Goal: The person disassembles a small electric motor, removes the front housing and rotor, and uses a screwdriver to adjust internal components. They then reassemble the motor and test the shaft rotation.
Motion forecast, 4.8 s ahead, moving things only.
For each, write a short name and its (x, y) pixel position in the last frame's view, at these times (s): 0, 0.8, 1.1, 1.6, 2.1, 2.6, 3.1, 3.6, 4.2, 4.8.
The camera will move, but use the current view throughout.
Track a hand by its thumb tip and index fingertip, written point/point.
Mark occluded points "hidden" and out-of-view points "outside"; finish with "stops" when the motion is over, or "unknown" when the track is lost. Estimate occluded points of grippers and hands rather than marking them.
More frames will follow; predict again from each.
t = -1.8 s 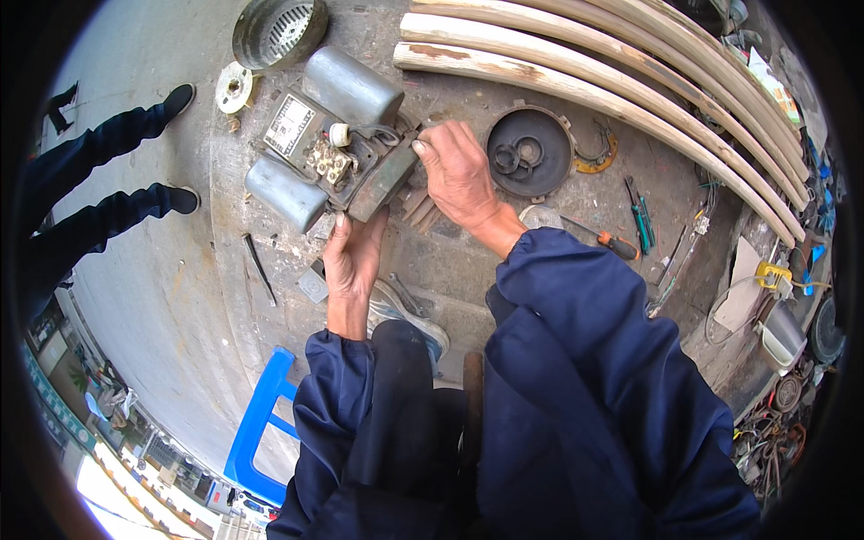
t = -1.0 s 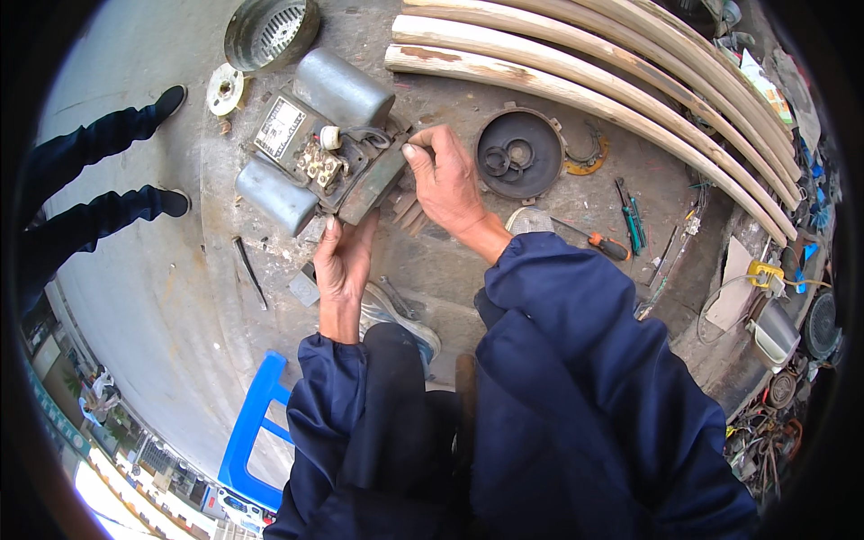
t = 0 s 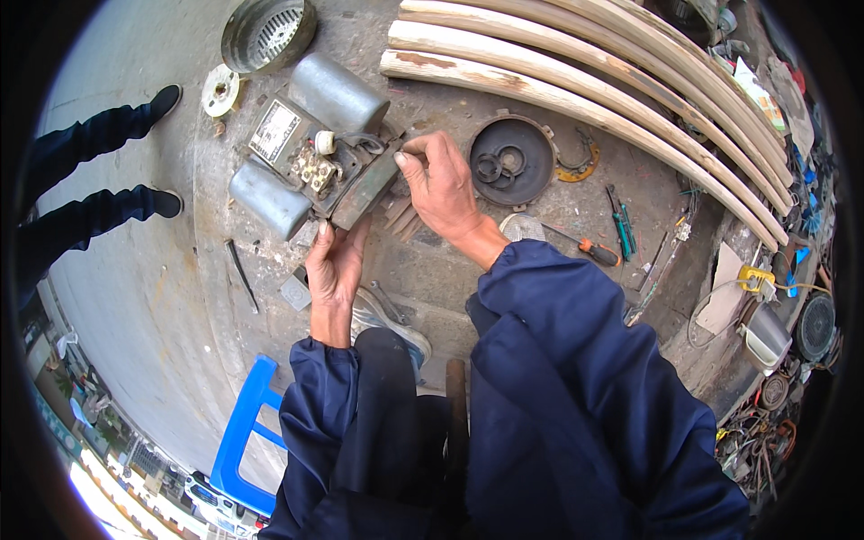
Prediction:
small rusty bolt: hidden hidden hidden hidden hidden hidden (345, 238) (375, 267) (366, 260) (358, 244)
left hand: (321, 225)/(334, 203) (325, 224)/(334, 208) (327, 224)/(336, 203) (325, 223)/(335, 204) (331, 218)/(340, 196) (317, 255)/(319, 256) (356, 243)/(346, 242) (371, 275)/(368, 265) (361, 264)/(358, 256) (341, 242)/(340, 226)
right hand: (405, 156)/(414, 154) (406, 156)/(414, 151) (407, 156)/(415, 152) (406, 153)/(413, 149) (416, 146)/(422, 143) (460, 248)/(467, 248) (437, 263)/(446, 259) (376, 260)/(379, 260) (370, 254)/(371, 258) (367, 242)/(367, 248)

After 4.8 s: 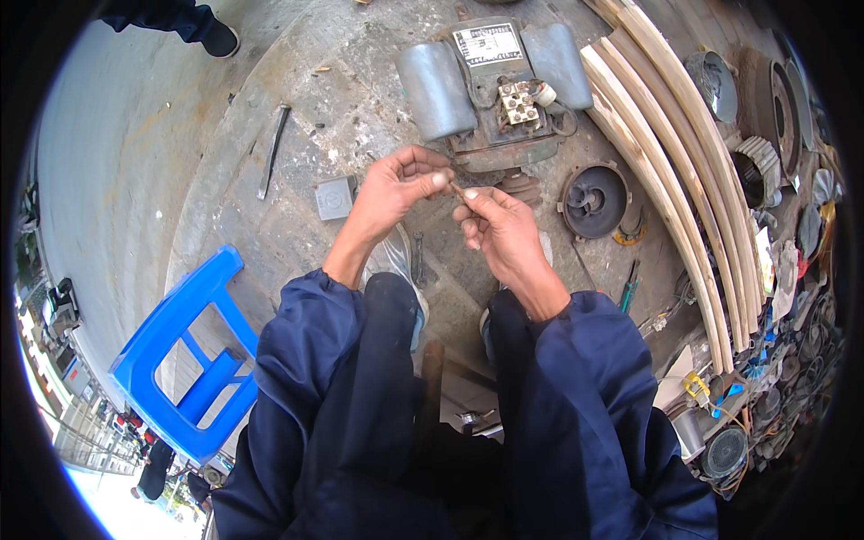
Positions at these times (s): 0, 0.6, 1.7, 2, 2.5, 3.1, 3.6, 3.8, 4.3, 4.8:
small rusty bolt: (458, 189) (467, 171) (455, 166) stops
left hand: (445, 177)/(445, 163) (430, 136)/(466, 150) (428, 136)/(463, 155) (425, 137)/(460, 155) (424, 135)/(457, 157) (423, 135)/(457, 153) (426, 138)/(456, 156) (424, 137)/(455, 157) (422, 134)/(457, 154) (426, 135)/(460, 152)
right hand: (471, 193)/(463, 198) (478, 177)/(466, 175) (463, 168)/(454, 169) (464, 168)/(456, 169) (464, 168)/(456, 170) (464, 168)/(452, 174) (463, 169)/(446, 174) (458, 168)/(440, 173) (463, 169)/(451, 171) (465, 168)/(454, 172)

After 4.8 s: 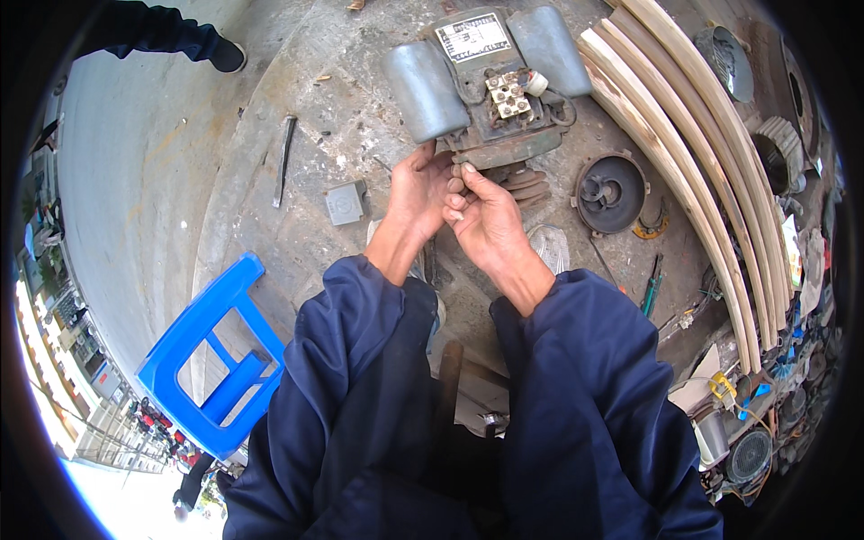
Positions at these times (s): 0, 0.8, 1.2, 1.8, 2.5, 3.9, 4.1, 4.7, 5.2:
left hand: (428, 136)/(464, 151) (429, 135)/(458, 157) (433, 142)/(465, 153) (436, 145)/(469, 153) (437, 145)/(473, 153) (437, 145)/(473, 151) (437, 145)/(472, 152) (436, 141)/(471, 148) (382, 157)/(384, 154)
right hand: (469, 166)/(458, 172) (469, 168)/(461, 169) (473, 168)/(465, 171) (474, 169)/(464, 171) (475, 165)/(464, 170) (474, 167)/(465, 170) (474, 167)/(465, 170) (473, 174)/(461, 183) (491, 248)/(488, 254)

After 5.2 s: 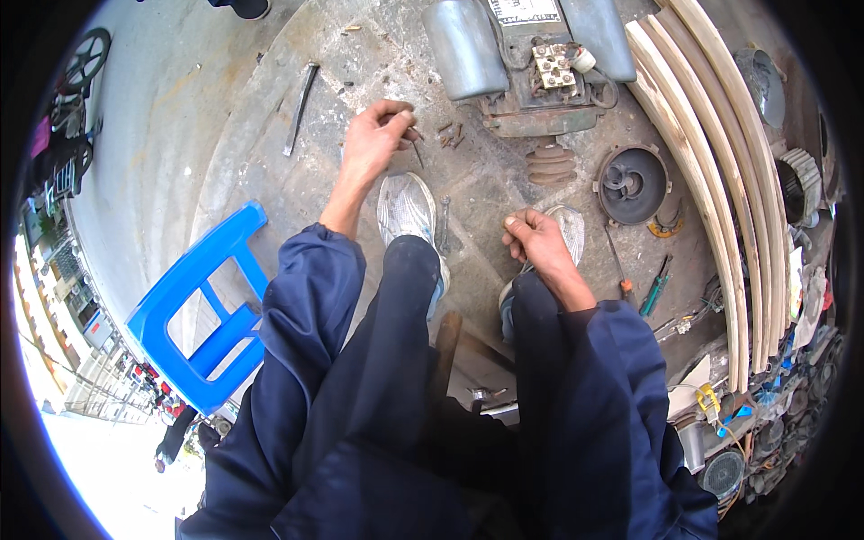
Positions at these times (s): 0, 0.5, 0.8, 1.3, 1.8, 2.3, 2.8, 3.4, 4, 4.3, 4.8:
electric motor with pulley: (537, 62) (537, 62) (537, 62) (537, 62) (534, 58) (561, 41) (561, 18) (504, 13) (499, 5) (508, 7) (511, 10)
small rusty bolt: hidden (444, 139) (451, 137) (502, 201) hidden hidden hidden (519, 108) (511, 92) hidden hidden
left hand: (408, 113)/(410, 111) (453, 153)/(443, 147) (457, 149)/(444, 144) (498, 203)/(490, 204) (520, 210)/(531, 160) (535, 140)/(533, 26) (524, 77)/outside (519, 41)/outside (517, 33)/outside stops
right hand: (507, 221)/(503, 226) (496, 216)/(495, 221) (499, 217)/(497, 222) (509, 200)/(501, 206) (567, 163)/(546, 154) (556, 160)/(539, 151) (563, 128)/(537, 121) (530, 114)/(516, 110) (519, 99)/(512, 98) stops

